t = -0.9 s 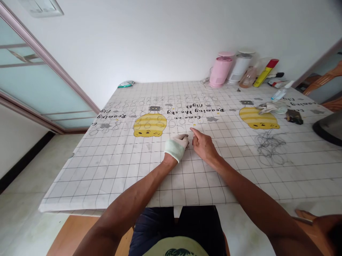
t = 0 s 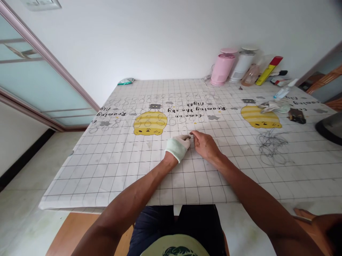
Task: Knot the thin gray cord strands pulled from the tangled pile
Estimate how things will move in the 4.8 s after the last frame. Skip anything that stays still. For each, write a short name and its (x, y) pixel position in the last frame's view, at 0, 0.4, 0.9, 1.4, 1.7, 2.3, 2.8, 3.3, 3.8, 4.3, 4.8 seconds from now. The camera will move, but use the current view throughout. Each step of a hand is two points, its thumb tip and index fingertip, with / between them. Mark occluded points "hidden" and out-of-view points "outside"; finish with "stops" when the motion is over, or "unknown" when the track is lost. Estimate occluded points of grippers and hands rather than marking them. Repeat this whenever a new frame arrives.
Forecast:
thin gray cord strand: (191, 138) (191, 138) (191, 139) (190, 138) (191, 137) (191, 137) (191, 137) (190, 138) (190, 138) (193, 136) (217, 124)
left hand: (187, 140)/(193, 140) (188, 140)/(193, 144) (185, 136)/(190, 135) (185, 137)/(190, 137) (186, 138)/(192, 142) (186, 137)/(191, 139) (185, 137)/(190, 139) (186, 137)/(189, 143) (187, 137)/(190, 142) (183, 133)/(188, 138) (183, 135)/(186, 142)
right hand: (195, 138)/(189, 135) (197, 141)/(188, 139) (195, 136)/(191, 132) (195, 135)/(190, 138) (195, 136)/(191, 139) (195, 136)/(190, 138) (193, 133)/(193, 139) (191, 136)/(192, 142) (192, 135)/(194, 142) (196, 132)/(196, 138) (219, 119)/(219, 126)

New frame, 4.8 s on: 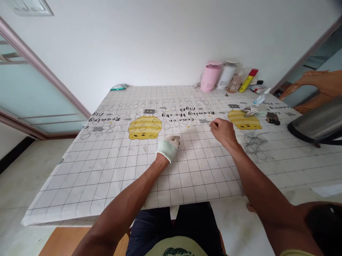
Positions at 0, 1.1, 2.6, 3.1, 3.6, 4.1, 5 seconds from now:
thin gray cord strand: (207, 127) (197, 122) hidden hidden hidden hidden hidden
thin gray cord strand: hidden hidden hidden hidden (263, 153) (270, 152) (283, 134)
right hand: (210, 122)/(210, 129) (200, 126)/(199, 118) (258, 125)/(253, 125) (277, 143)/(274, 145) (264, 151)/(273, 157) (271, 148)/(279, 151) (292, 134)/(298, 138)

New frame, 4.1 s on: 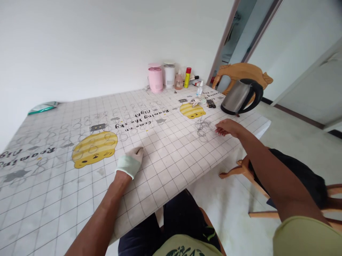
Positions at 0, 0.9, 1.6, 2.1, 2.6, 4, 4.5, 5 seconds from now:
thin gray cord strand: (213, 131) (214, 115) (152, 132) (133, 143) (134, 143) (139, 145) (134, 146) (138, 144)
left hand: (141, 150)/(144, 149) (142, 150)/(145, 151) (144, 144)/(146, 141) (129, 142)/(133, 140) (130, 141)/(133, 146) (138, 144)/(139, 150) (132, 140)/(134, 145) (135, 142)/(139, 143)
right hand: (213, 128)/(218, 128) (219, 114)/(222, 116) (151, 126)/(157, 127) (133, 140)/(138, 142) (135, 142)/(137, 145) (137, 142)/(144, 149) (130, 146)/(141, 154) (137, 142)/(145, 149)

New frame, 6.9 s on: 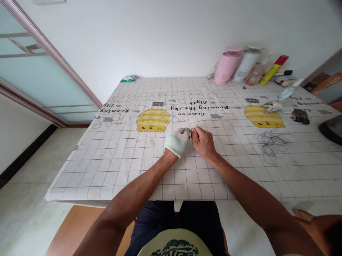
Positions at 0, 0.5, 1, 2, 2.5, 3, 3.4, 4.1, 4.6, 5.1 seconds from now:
thin gray cord strand: (191, 132) (189, 132) (191, 133) (195, 128) (192, 128) (190, 130) (191, 132) (193, 141) (193, 143) (192, 129)
left hand: (188, 130)/(190, 139) (186, 129)/(189, 136) (186, 138)/(188, 140) (189, 129)/(189, 129) (188, 132)/(188, 129) (187, 130)/(189, 136) (189, 132)/(189, 136) (190, 141)/(188, 145) (190, 145)/(189, 148) (188, 126)/(189, 124)
right hand: (193, 130)/(198, 138) (189, 128)/(194, 137) (191, 128)/(190, 132) (198, 123)/(196, 126) (193, 126)/(190, 129) (192, 128)/(190, 131) (196, 128)/(192, 133) (200, 133)/(196, 140) (201, 134)/(197, 141) (205, 122)/(196, 124)

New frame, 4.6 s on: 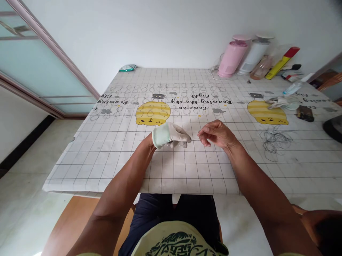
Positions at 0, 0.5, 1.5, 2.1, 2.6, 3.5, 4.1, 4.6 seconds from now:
thin gray cord strand: (194, 138) (193, 123) (193, 124) (194, 126) (195, 125) (195, 126) (195, 126) (196, 123)
left hand: (191, 139)/(190, 142) (190, 119)/(191, 118) (191, 119)/(190, 118) (192, 122)/(192, 122) (191, 124)/(194, 124) stops
right hand: (204, 128)/(199, 136) (208, 115)/(198, 118) (192, 122)/(194, 119) (195, 125)/(195, 117) (197, 126)/(196, 120) (196, 126)/(195, 123) (197, 126)/(194, 121) (199, 122)/(195, 116)

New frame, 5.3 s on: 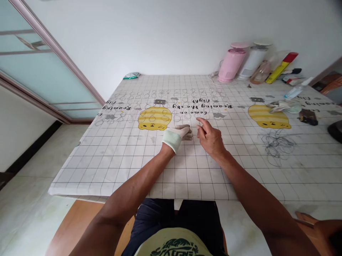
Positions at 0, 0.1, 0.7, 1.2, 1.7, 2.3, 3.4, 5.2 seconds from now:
right hand: (198, 127)/(194, 120) (198, 126)/(194, 120) (197, 126)/(193, 123) (197, 129)/(192, 129) (197, 131)/(194, 134) (198, 131)/(194, 133) (195, 130)/(193, 127) unknown

